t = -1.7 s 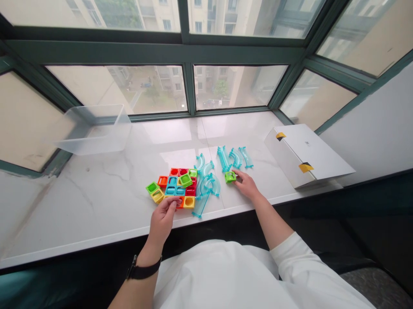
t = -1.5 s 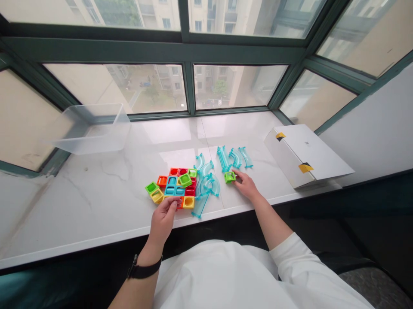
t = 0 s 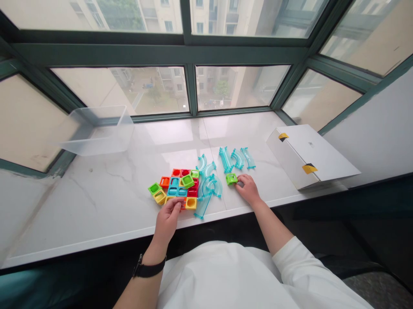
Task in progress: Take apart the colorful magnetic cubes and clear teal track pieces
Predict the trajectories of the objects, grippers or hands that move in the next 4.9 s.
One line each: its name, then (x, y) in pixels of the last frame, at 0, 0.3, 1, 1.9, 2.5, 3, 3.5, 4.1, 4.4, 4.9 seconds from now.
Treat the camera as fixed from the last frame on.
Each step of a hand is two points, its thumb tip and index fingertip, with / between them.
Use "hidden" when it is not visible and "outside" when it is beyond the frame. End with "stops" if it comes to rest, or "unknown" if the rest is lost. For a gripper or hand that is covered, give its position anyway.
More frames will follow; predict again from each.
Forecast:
green magnetic cube: (188, 181) (188, 181) (188, 181) (188, 183) (190, 198) (197, 202) (200, 203) (199, 199) (199, 203) (206, 200)
left hand: (180, 202)/(183, 200) (181, 202)/(184, 200) (181, 200)/(183, 198) (188, 188)/(184, 179) (194, 205)/(185, 193) (203, 210)/(195, 196) (205, 210)/(199, 194) (205, 205)/(199, 189) (202, 203)/(202, 195) (210, 205)/(205, 191)
right hand: (236, 183)/(236, 183) (236, 184)/(236, 183) (239, 188)/(241, 184) (241, 188)/(242, 184) (225, 199)/(226, 188) (201, 210)/(199, 193) (204, 209)/(202, 195) (209, 207)/(208, 198) (206, 214)/(205, 213) (214, 207)/(215, 210)

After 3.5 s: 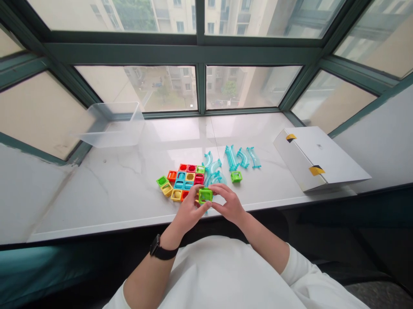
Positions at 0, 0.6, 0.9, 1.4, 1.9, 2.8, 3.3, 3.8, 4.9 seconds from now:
green magnetic cube: (205, 196) (205, 191) (205, 196) (212, 194) (219, 191) (253, 173) (242, 172) (239, 172) (238, 174)
left hand: (210, 203)/(205, 187) (210, 197)/(205, 183) (207, 196)/(208, 189) (215, 199)/(211, 186) (218, 198)/(212, 184) (232, 184)/(232, 173) (235, 180)/(234, 168) (235, 179)/(233, 168) (235, 179)/(232, 174)
right hand: (209, 202)/(208, 189) (213, 200)/(213, 192) (210, 206)/(210, 206) (218, 201)/(219, 204) (227, 196)/(224, 190) (253, 179)/(252, 170) (243, 177)/(243, 169) (241, 178)/(240, 169) (239, 180)/(237, 171)

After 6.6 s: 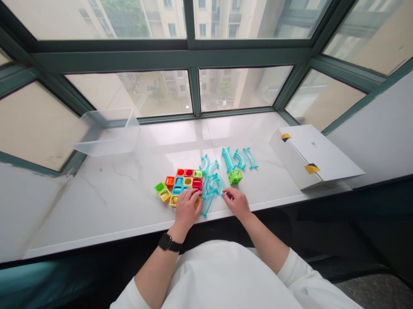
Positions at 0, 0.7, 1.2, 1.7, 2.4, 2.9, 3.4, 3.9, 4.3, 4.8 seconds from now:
curved clear teal track piece: (219, 186) (215, 184) (211, 191) (213, 196) (216, 198) (210, 189) (209, 184) (207, 181) (207, 192) (217, 195)
left hand: (201, 199)/(202, 193) (201, 196)/(202, 191) (205, 183)/(206, 181) (212, 182)/(213, 184) (214, 184)/(213, 182) (210, 194)/(208, 184) (210, 188)/(207, 200) (203, 187)/(206, 206) (211, 190)/(205, 190) (211, 188)/(211, 186)
right hand: (224, 193)/(223, 193) (216, 188)/(217, 192) (215, 196)/(215, 199) (218, 200)/(217, 203) (223, 198)/(222, 200) (218, 188)/(216, 188) (212, 185)/(206, 188) (210, 199)/(204, 190) (215, 196)/(211, 199) (223, 193)/(228, 202)

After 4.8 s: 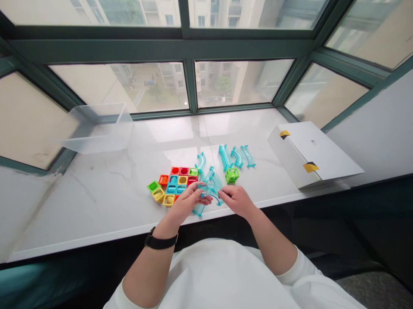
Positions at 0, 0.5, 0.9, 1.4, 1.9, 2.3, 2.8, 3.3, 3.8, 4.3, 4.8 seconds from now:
curved clear teal track piece: (212, 195) (215, 197) (234, 183) (242, 171) (246, 167) (247, 151) (240, 153) (238, 154) stops
left hand: (205, 188)/(206, 186) (208, 184)/(211, 181) (229, 175)/(225, 164) (237, 169)/(234, 156) (240, 164)/(238, 152) (239, 168)/(239, 161) (237, 167)/(238, 161) (224, 166)/(225, 161) (214, 167)/(214, 163) (213, 168)/(213, 165) (211, 170)/(211, 167)
right hand: (219, 193)/(224, 202) (223, 212)/(220, 186) (242, 194)/(242, 178) (244, 186)/(247, 166) (250, 178)/(248, 170) (250, 163)/(249, 155) (243, 161)/(241, 154) (242, 162)/(239, 157) stops

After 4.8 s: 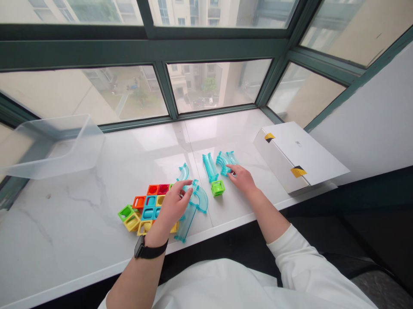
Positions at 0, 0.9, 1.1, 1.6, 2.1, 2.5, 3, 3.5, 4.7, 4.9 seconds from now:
yellow magnetic cube: (174, 227) (174, 227) (174, 227) (174, 227) (174, 227) (174, 227) (174, 226) (176, 224) (187, 220) (182, 223)
left hand: (192, 188)/(193, 183) (173, 200)/(175, 194) (166, 211)/(168, 204) (167, 224)/(170, 214) (169, 225)/(170, 215) (167, 228)/(172, 217) (170, 228)/(172, 215) (172, 228)/(172, 215) (166, 237)/(166, 221) (181, 234)/(175, 212)
right hand: (229, 173)/(226, 166) (230, 175)/(226, 166) (234, 178)/(233, 167) (232, 211)/(228, 209) (193, 229)/(188, 228) (176, 233)/(174, 227) (175, 231)/(176, 229) (178, 230)/(179, 229) (193, 220)/(192, 222) (190, 221)/(188, 224)

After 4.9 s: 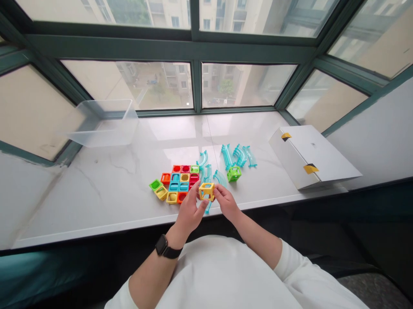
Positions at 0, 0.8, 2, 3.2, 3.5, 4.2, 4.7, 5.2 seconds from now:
yellow magnetic cube: (206, 191) (207, 196) (226, 195) (244, 204) (243, 192) (237, 191) stops
left hand: (206, 199)/(200, 183) (203, 192)/(208, 187) (222, 201)/(220, 187) (236, 200)/(242, 200) (222, 197)/(224, 196) (200, 195)/(202, 195) (195, 194)/(197, 193) (189, 193)/(191, 191)
right hand: (214, 189)/(210, 194) (213, 194)/(209, 199) (228, 205)/(230, 192) (247, 212)/(245, 196) (245, 199)/(243, 187) (240, 196)/(238, 186) stops

